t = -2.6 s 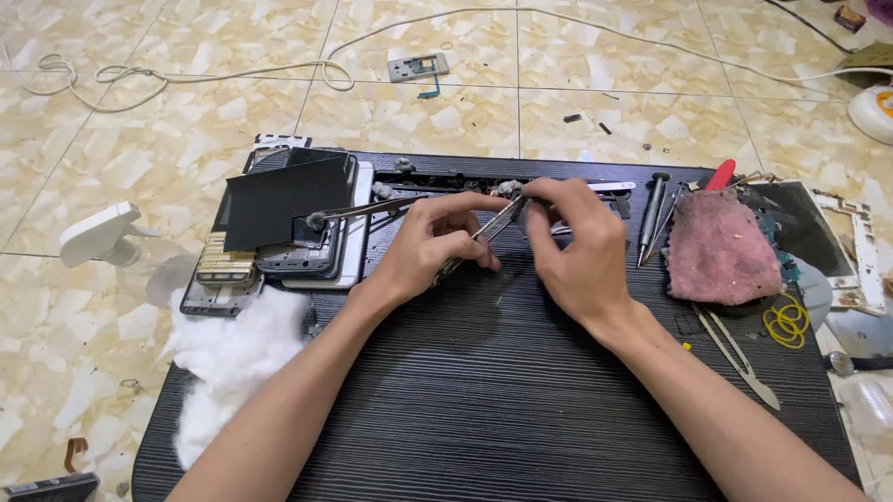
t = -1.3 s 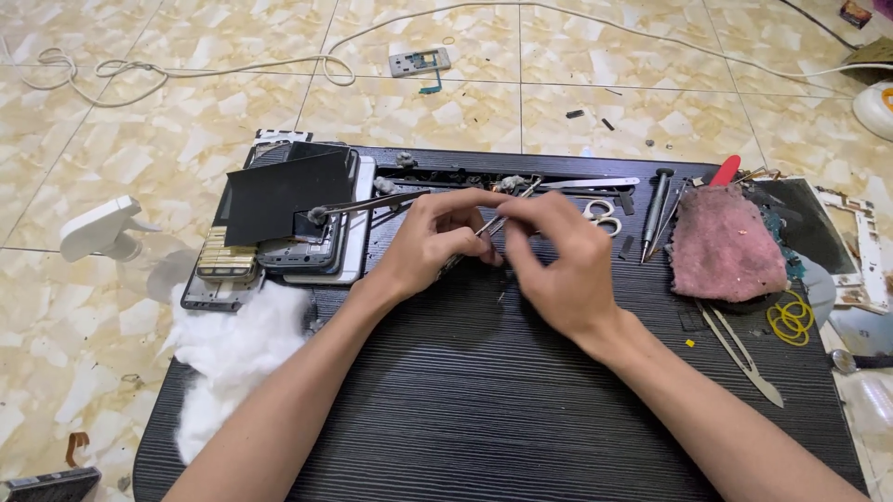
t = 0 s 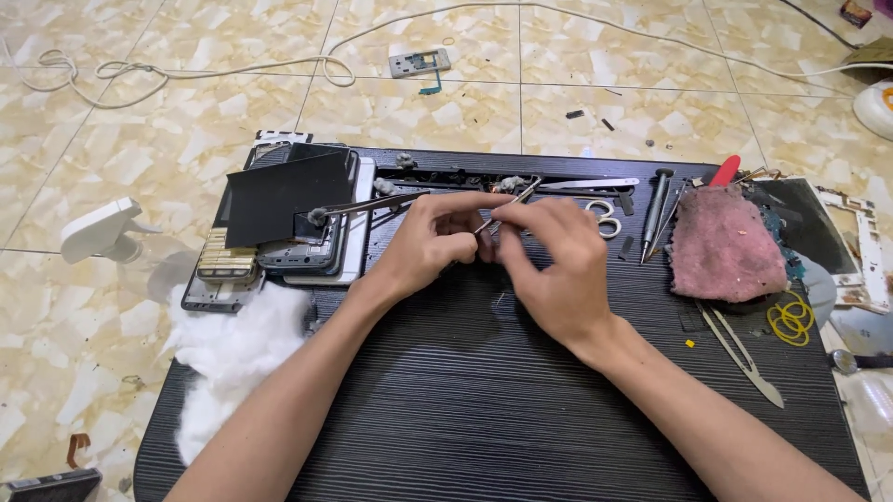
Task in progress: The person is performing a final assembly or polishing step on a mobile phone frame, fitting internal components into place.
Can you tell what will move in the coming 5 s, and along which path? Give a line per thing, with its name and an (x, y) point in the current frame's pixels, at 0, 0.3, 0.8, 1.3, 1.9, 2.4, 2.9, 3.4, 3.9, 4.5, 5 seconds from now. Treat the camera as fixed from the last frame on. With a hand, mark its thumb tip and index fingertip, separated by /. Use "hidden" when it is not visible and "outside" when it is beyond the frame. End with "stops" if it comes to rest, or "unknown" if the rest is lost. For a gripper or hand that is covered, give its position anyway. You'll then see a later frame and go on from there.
left hand: (466, 255)/(512, 198) (467, 256)/(516, 196) (468, 260)/(516, 198) (465, 261)/(513, 200) (467, 259)/(514, 201) (465, 256)/(511, 200) (464, 259)/(512, 200) (489, 261)/(510, 209) (482, 258)/(497, 220) (477, 252)/(481, 202) (480, 253)/(470, 171)
right hand: (505, 223)/(490, 215) (502, 228)/(487, 221) (525, 205)/(507, 200) (514, 215)/(497, 208) (522, 208)/(504, 203) (509, 221)/(493, 215) (501, 229)/(487, 220) (517, 215)/(505, 204) (525, 216)/(511, 208) (515, 227)/(508, 220) (528, 218)/(510, 208)

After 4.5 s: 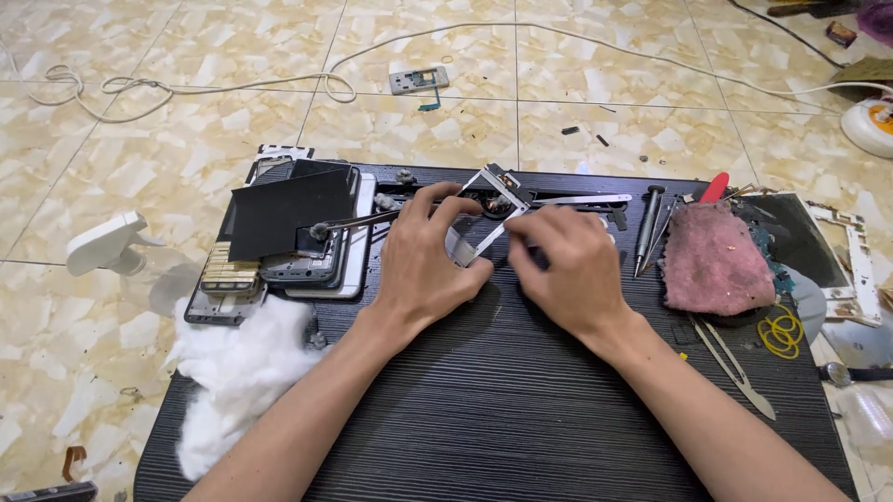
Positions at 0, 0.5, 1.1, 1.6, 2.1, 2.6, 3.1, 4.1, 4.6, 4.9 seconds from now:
left hand: (476, 260)/(479, 211) (479, 262)/(468, 181) stops
right hand: (513, 236)/(506, 229) (526, 226)/(508, 217) (532, 221)/(519, 211) (522, 226)/(511, 218) (509, 247)/(497, 236) (521, 231)/(509, 223) (527, 231)/(512, 224) (534, 220)/(521, 212) (522, 234)/(508, 224) (525, 225)/(512, 216)

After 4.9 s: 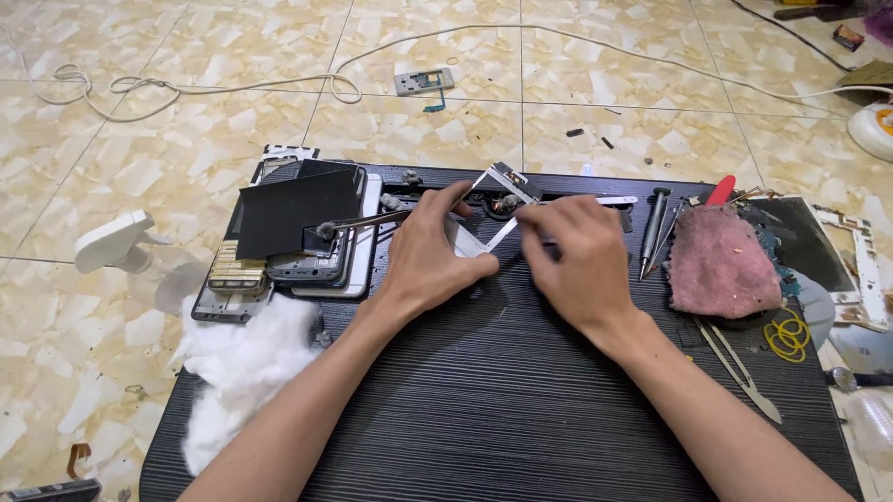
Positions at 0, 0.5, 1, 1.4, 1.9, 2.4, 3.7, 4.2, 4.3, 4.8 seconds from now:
right hand: (529, 224)/(515, 216) (514, 240)/(501, 231) (498, 256)/(481, 248) (531, 221)/(517, 213) (526, 227)/(513, 219) (512, 239)/(497, 231) (537, 217)/(525, 209) (510, 243)/(492, 234) (528, 220)/(515, 212) (521, 226)/(512, 218)

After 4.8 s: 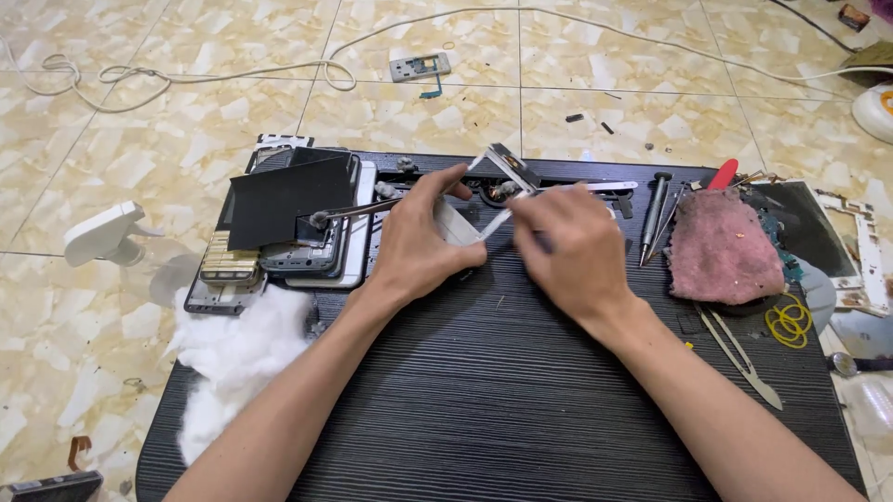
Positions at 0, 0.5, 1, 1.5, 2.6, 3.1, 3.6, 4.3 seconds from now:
silver phone mid-frame: (476, 211) (479, 213) (501, 221) (526, 257) (516, 238) stops
left hand: (479, 248)/(465, 170) (482, 251)/(466, 175) (528, 258)/(476, 183) (447, 173)/(513, 203) (470, 188)/(522, 206) stops
right hand: (518, 215)/(509, 207) (521, 223)/(511, 216) (542, 199)/(531, 189) (529, 210)/(510, 203) (509, 217)/(500, 212) (510, 213)/(503, 206) (512, 211)/(506, 204) (506, 219)/(499, 213)

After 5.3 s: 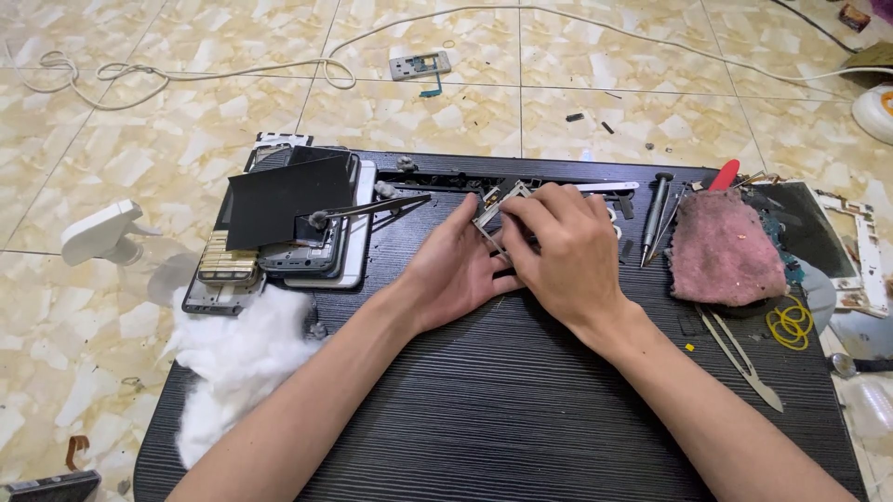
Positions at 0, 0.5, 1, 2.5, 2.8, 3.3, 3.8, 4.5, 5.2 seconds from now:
right hand: (505, 213)/(503, 207) (502, 216)/(501, 210) (508, 212)/(504, 206) (492, 229)/(487, 223) (495, 224)/(490, 219) (488, 229)/(481, 223) (503, 219)/(495, 213) (501, 219)/(493, 213) (489, 231)/(481, 225)

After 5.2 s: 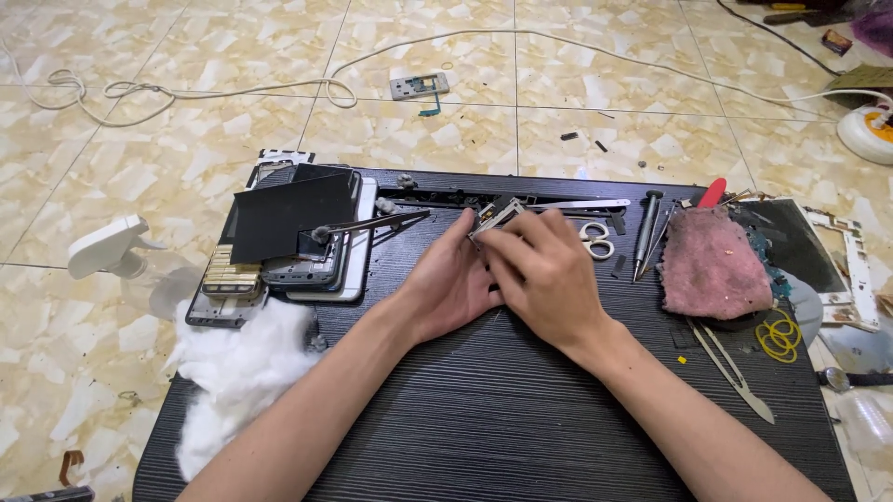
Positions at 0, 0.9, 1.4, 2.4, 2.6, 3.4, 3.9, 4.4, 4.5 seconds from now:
right hand: (487, 244)/(480, 239) (500, 232)/(493, 226) (499, 235)/(493, 227) (489, 241)/(482, 235) (485, 245)/(478, 240) (493, 237)/(488, 233) stops

